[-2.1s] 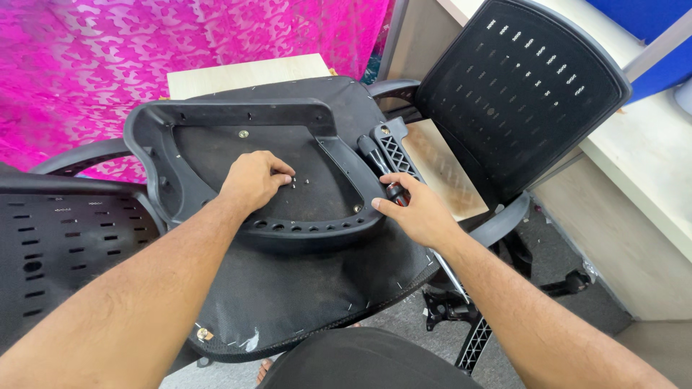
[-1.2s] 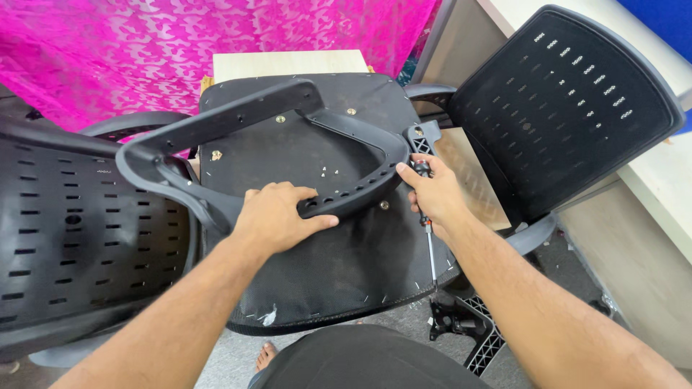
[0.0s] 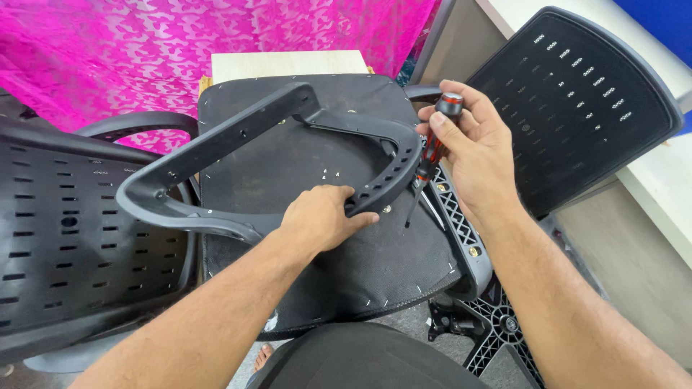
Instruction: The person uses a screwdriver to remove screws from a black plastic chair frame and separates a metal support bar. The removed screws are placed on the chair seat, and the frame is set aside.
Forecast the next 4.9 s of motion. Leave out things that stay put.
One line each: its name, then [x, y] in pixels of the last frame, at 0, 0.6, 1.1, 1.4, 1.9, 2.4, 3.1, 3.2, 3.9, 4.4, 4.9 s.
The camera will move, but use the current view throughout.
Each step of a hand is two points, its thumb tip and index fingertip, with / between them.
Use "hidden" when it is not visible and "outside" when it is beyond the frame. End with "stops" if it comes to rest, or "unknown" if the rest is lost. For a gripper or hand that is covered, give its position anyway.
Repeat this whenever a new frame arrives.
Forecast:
black plastic armrest frame: [373, 193] [393, 214] stops
red and black screwdriver: [431, 155] [435, 151] [415, 151] [408, 155] [407, 157] [400, 153] [403, 155] [402, 158] [410, 155] [407, 152] [408, 157]
left hand: [376, 220]/[348, 194] [393, 237]/[370, 205] [391, 238]/[373, 209] [392, 238]/[373, 208] [392, 237]/[372, 206] [392, 238]/[373, 204] [391, 238]/[376, 205] [391, 236]/[384, 198] stops
right hand: [436, 117]/[440, 87] [446, 120]/[456, 88] [418, 125]/[433, 90] [403, 131]/[420, 92] [391, 137]/[418, 104] [393, 137]/[404, 88] [399, 139]/[401, 102] [396, 139]/[402, 102] [405, 134]/[416, 101] [413, 133]/[416, 98] [401, 140]/[408, 103]

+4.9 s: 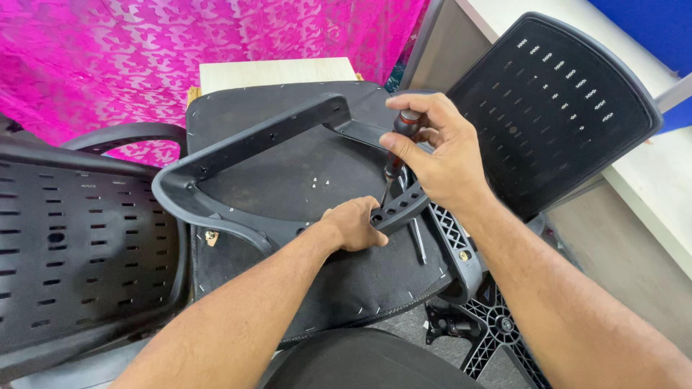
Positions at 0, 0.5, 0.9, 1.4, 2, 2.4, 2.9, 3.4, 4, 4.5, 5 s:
black plastic armrest frame: [389, 217] [390, 218] [389, 217] [389, 217] [389, 216] [388, 215] [388, 214] [360, 222] stops
red and black screwdriver: [395, 161] [399, 156] [395, 161] [396, 156] [393, 158] [395, 154] [417, 139] [455, 142] [452, 142] [467, 152] [454, 236]
small silver screw: hidden hidden hidden hidden hidden hidden [379, 202] [328, 176] [316, 178] stops
left hand: [383, 243]/[373, 206] [385, 244]/[374, 204] [384, 242]/[374, 204] [384, 243]/[375, 210] [383, 241]/[374, 209] [384, 242]/[374, 207] [379, 207]/[377, 203] [325, 174]/[325, 171] [305, 168]/[310, 163] [296, 185]/[290, 175] [278, 269]/[290, 219]
right hand: [387, 144]/[392, 108] [400, 136]/[395, 105] [391, 139]/[396, 106] [394, 136]/[388, 104] [393, 141]/[394, 101] [392, 141]/[398, 95] [421, 126]/[438, 77] [467, 124]/[497, 83] [462, 124]/[493, 81] [481, 122]/[504, 83] [422, 202]/[438, 181]

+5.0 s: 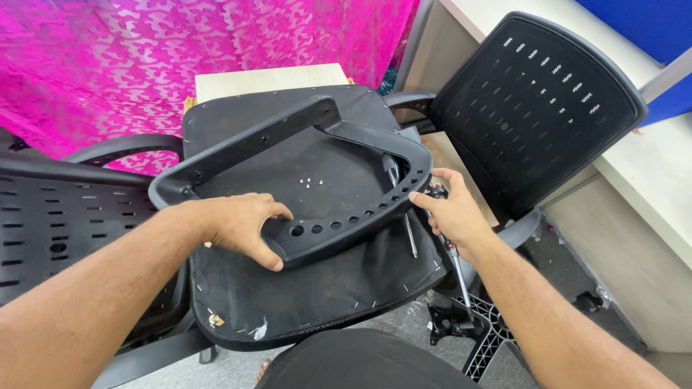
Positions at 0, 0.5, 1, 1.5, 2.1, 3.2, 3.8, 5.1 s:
black plastic armrest frame: [353, 225] [354, 189] [360, 185] [362, 177] [359, 191] stops
red and black screwdriver: [446, 232] [433, 238] [422, 195] [409, 173] [343, 165] [340, 167] [338, 167] [335, 160]
black-handled metal wrench: [405, 216] [393, 199] [398, 174] [401, 225] stops
left hand: [272, 269]/[284, 220] [312, 261]/[289, 211] [354, 252]/[304, 222] [363, 250]/[319, 219] [327, 217]/[324, 208] stops
right hand: [413, 199]/[429, 178] [395, 197]/[405, 174] [406, 203]/[415, 185] [411, 138]/[411, 116] [341, 148]/[345, 118] [335, 151]/[341, 119] [331, 152]/[337, 118] [341, 142]/[322, 114]

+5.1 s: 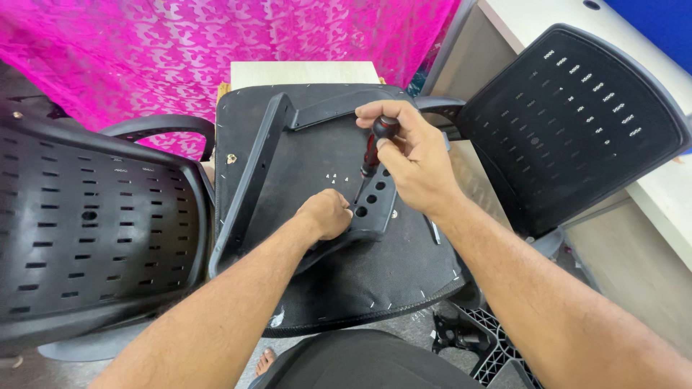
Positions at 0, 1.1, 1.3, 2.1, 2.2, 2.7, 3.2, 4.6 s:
black plastic armrest frame: [381, 192] [381, 193] [381, 193] [383, 192] [381, 192] [381, 193] [382, 192] [392, 180]
red and black screwdriver: [371, 160] [366, 162] [365, 160] [370, 160] [367, 157] [371, 159] [369, 155] [465, 165]
left hand: [347, 211]/[346, 207] [343, 214]/[341, 213] [342, 214]/[341, 213] [342, 212]/[342, 213] [343, 211]/[343, 208] [344, 213]/[344, 211] [351, 214]/[345, 202] [329, 190]/[326, 180]
right hand: [379, 142]/[364, 112] [355, 144]/[356, 116] [353, 146]/[354, 124] [374, 140]/[361, 111] [354, 152]/[361, 119] [377, 146]/[360, 108] [374, 143]/[366, 98] [482, 146]/[514, 113]

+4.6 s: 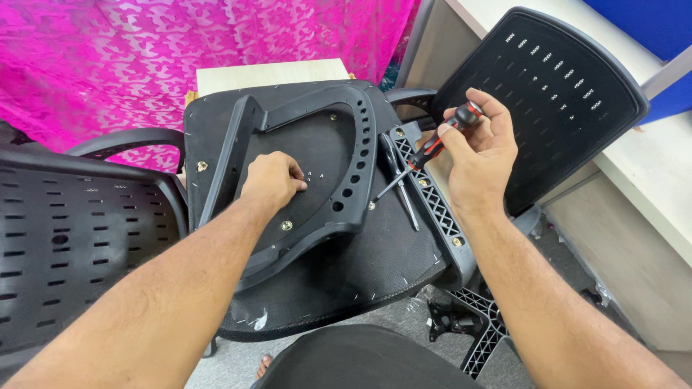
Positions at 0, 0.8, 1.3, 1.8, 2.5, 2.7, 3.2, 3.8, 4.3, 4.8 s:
black plastic armrest frame: [361, 171] [361, 171] [361, 171] [361, 171] [361, 171] [361, 171] [361, 173] [346, 151] [337, 141] [331, 138]
red and black screwdriver: [428, 149] [428, 166] [436, 171] [431, 172] [431, 174] [428, 176] [437, 181] [415, 194] [405, 158] [345, 179]
left hand: [304, 187]/[299, 178] [302, 181]/[308, 175] [300, 182]/[302, 179] [289, 184]/[290, 185] [284, 182]/[287, 181] [290, 180]/[295, 180] [254, 167]/[230, 144] [244, 186]/[234, 181] [268, 194]/[214, 177] [366, 258]/[317, 245]
right hand: [442, 129]/[469, 94] [436, 134]/[448, 99] [444, 138]/[456, 105] [440, 141]/[449, 108] [440, 142]/[449, 109] [437, 143]/[447, 109] [441, 143]/[446, 111] [410, 160]/[416, 128] [411, 124]/[424, 85] [346, 163]/[358, 125]

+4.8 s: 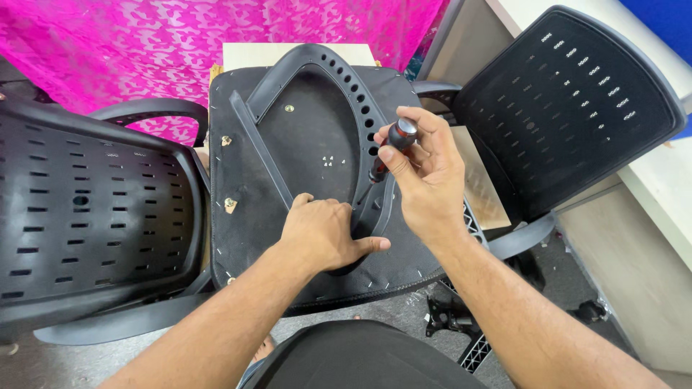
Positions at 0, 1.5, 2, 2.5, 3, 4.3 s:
right hand: [384, 151]/[400, 113] [381, 165]/[382, 126] [374, 161]/[378, 129] [392, 161]/[380, 132] [377, 159]/[377, 128] [399, 152]/[389, 120]

